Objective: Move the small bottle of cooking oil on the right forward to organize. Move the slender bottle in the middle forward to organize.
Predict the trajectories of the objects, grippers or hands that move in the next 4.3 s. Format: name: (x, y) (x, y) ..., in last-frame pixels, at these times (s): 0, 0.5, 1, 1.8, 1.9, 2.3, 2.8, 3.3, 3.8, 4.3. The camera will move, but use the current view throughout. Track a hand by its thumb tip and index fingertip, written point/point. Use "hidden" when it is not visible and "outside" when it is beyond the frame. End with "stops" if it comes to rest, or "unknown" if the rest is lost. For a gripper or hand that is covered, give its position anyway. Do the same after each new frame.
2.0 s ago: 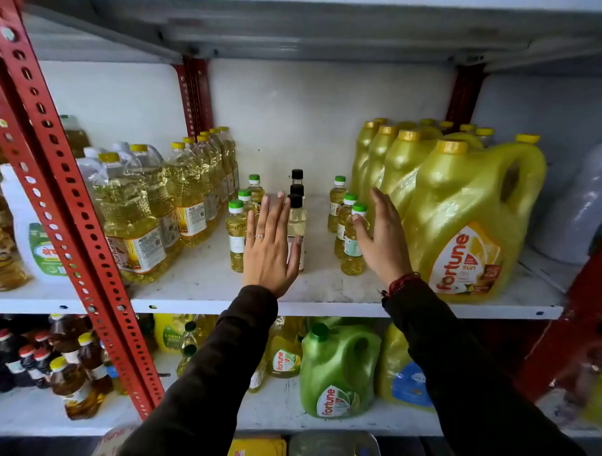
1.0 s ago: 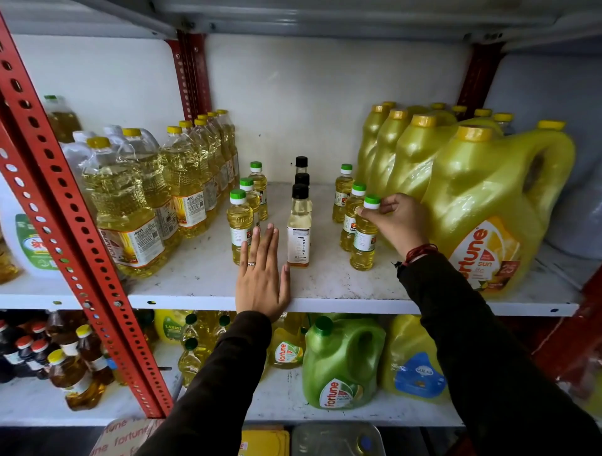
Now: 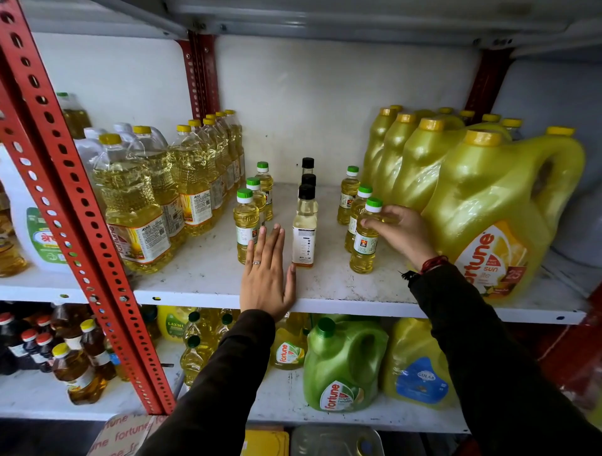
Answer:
small green-capped oil bottle: (366, 239) (365, 239) (365, 239) (377, 260) (378, 260) (379, 261) (376, 252) stops
right hand: (361, 220)/(370, 213) (356, 219)/(375, 210) (358, 222)/(370, 212) (374, 233)/(379, 226) (375, 234)/(381, 228) (373, 236)/(383, 230) (314, 199)/(332, 175) (292, 220)/(307, 212) (302, 217)/(304, 210) (299, 213)/(309, 203)

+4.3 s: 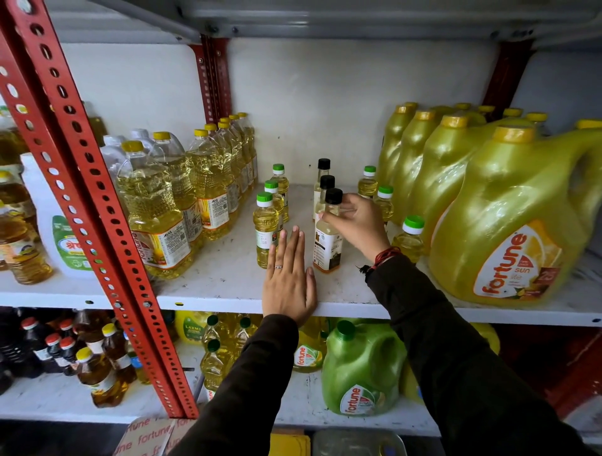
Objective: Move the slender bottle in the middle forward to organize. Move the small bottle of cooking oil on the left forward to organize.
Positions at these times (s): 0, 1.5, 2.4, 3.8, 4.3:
slender black-capped bottle: (328, 234) (333, 256) (324, 248) stops
left hand: (309, 267)/(297, 232) (309, 266)/(297, 233) (277, 270)/(268, 235) (233, 268)/(225, 233) (232, 267)/(224, 233)
right hand: (320, 216)/(329, 205) (324, 234)/(337, 227) (317, 223)/(356, 194) (246, 218)/(254, 212) (248, 208)/(267, 210)

